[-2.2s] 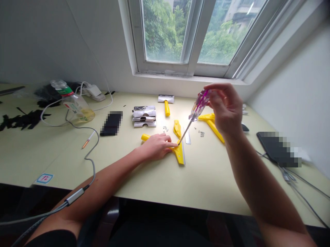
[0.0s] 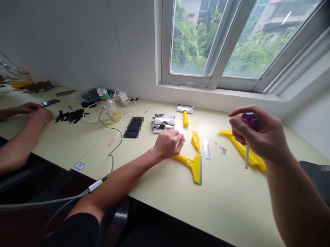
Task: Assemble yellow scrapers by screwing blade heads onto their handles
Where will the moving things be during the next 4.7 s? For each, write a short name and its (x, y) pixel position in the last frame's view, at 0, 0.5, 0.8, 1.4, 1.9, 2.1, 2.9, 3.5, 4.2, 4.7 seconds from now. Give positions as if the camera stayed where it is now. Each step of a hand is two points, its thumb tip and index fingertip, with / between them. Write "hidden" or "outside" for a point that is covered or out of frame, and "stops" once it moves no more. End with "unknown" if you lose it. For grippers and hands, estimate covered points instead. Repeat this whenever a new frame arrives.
purple-handled screwdriver: (249, 137) (252, 137) (252, 137) (252, 138) (253, 138) (252, 140) (213, 147) (217, 149) (219, 147) (254, 142)
yellow scraper handle: (188, 162) (188, 162) (188, 162) (188, 162) (188, 162) (188, 162) (186, 155) (186, 155) (182, 150) (181, 156)
metal scraper blade: (201, 169) (201, 169) (201, 169) (201, 169) (201, 169) (201, 169) (205, 167) (206, 164) (204, 154) (202, 162)
yellow blade clamp plate: (197, 169) (197, 169) (197, 169) (197, 169) (197, 169) (197, 169) (201, 165) (201, 163) (200, 154) (198, 162)
left hand: (183, 142)/(183, 141) (156, 122)/(153, 119) (155, 122)/(152, 119) (155, 120)/(153, 119) (160, 120)/(158, 120) (182, 143)/(183, 141) (192, 163)/(188, 156) (194, 162)/(190, 154) (191, 156)/(195, 148) (191, 162)/(194, 160)
right hand: (229, 122)/(231, 118) (232, 121)/(237, 116) (234, 120)/(238, 116) (234, 120)/(237, 117) (235, 120)/(240, 118) (230, 125)/(237, 123) (205, 155)/(210, 151) (200, 151)/(202, 146) (197, 141)/(201, 142) (265, 110)/(272, 127)

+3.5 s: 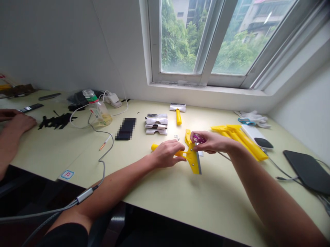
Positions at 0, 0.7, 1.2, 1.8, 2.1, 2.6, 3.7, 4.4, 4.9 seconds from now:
purple-handled screwdriver: (209, 145) (210, 143) (240, 138) (223, 134) (219, 133) (210, 128) (205, 132) stops
metal scraper blade: (199, 162) (197, 152) (196, 160) (197, 165) stops
yellow blade clamp plate: (194, 161) (192, 152) (192, 160) (193, 165) stops
left hand: (187, 160)/(183, 153) (185, 154)/(188, 146) (185, 161)/(188, 158) (187, 164)/(189, 161) stops
right hand: (193, 150)/(195, 144) (189, 139)/(193, 140) (249, 105)/(257, 122) (230, 108)/(235, 120) (230, 106)/(232, 115) (213, 122)/(219, 101) (223, 117)/(216, 108) (219, 116)/(220, 102) (225, 116)/(217, 106)

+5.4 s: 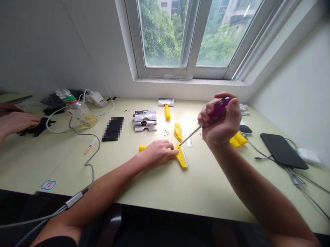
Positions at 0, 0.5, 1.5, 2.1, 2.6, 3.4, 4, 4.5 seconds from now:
purple-handled screwdriver: (206, 122) (218, 121) (177, 133) (230, 136) (211, 112) (200, 131) (196, 129) (189, 129)
left hand: (176, 157)/(178, 154) (177, 150)/(178, 144) (173, 136)/(174, 141) (172, 146)/(174, 145) (175, 155)/(178, 150) (174, 153)/(176, 150) stops
right hand: (235, 97)/(219, 98) (278, 84)/(240, 93) (174, 137)/(175, 139) (204, 137)/(207, 135) (196, 118)/(209, 121) (194, 112)/(206, 121) (184, 120)/(197, 102) (191, 117)/(191, 98)

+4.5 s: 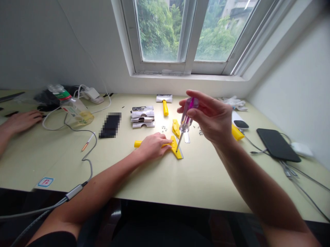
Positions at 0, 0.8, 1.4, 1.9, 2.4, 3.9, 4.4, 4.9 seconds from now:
purple-handled screwdriver: (186, 123) (186, 127) (190, 125) stops
right hand: (188, 111)/(187, 92) (200, 111)/(187, 104) (198, 112)/(190, 102) (201, 109)/(190, 99) (195, 109)/(192, 100) (197, 112)/(186, 101) (197, 111)/(186, 102) (195, 108)/(195, 101)

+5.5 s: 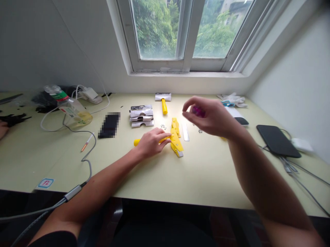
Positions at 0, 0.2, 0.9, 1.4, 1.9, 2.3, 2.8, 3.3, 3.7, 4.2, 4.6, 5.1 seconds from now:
purple-handled screwdriver: (199, 112) (188, 126) (222, 146) (227, 150) (241, 145) (227, 149) (226, 149) (222, 147) (217, 143) (208, 137) (200, 131) (250, 108)
yellow scraper handle: (160, 140) (158, 138) (150, 130) (150, 131) (151, 131) (149, 129) (147, 127) (149, 128) (149, 128) (152, 128) (161, 129) (228, 128)
metal scraper blade: (180, 152) (180, 150) (176, 148) (177, 147) (186, 134) (186, 134) stops
yellow blade clamp plate: (176, 148) (175, 148) (174, 149) (173, 148) (174, 149) (173, 147) (173, 143) (174, 125) stops
left hand: (169, 141)/(171, 136) (167, 138)/(169, 133) (158, 129)/(158, 125) (158, 129)/(158, 126) (159, 131)/(159, 127) (157, 129)/(157, 125) (155, 126)/(154, 123) (155, 127)/(155, 123) (156, 127)/(156, 124) (159, 126)/(158, 118) (161, 126)/(158, 120) (171, 149)/(178, 148)
right hand: (186, 115)/(185, 112) (184, 132)/(183, 130) (183, 160)/(174, 145) (183, 159)/(174, 144) (189, 144)/(188, 131) (179, 157)/(176, 141) (177, 155)/(174, 140) (170, 132)/(178, 124) (172, 132)/(179, 125) (182, 118)/(184, 118) (174, 115)/(174, 115) (223, 105)/(220, 104)

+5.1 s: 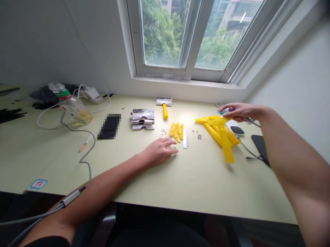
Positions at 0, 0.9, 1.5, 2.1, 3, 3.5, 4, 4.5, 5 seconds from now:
purple-handled screwdriver: (246, 119) (249, 108) (226, 114) (205, 119) (228, 146) (230, 146) (233, 147) (225, 144) (225, 144)
yellow scraper handle: (225, 136) (228, 125) (225, 129) stops
left hand: (171, 153)/(178, 153) (173, 156)/(179, 155) (176, 155)/(177, 159) (173, 171)/(180, 154) (169, 144)/(171, 129) (182, 149)/(185, 137) (179, 146)/(181, 136) (171, 136)/(174, 131) (171, 130)/(174, 127)
right hand: (222, 114)/(219, 113) (215, 109)/(219, 112) unknown

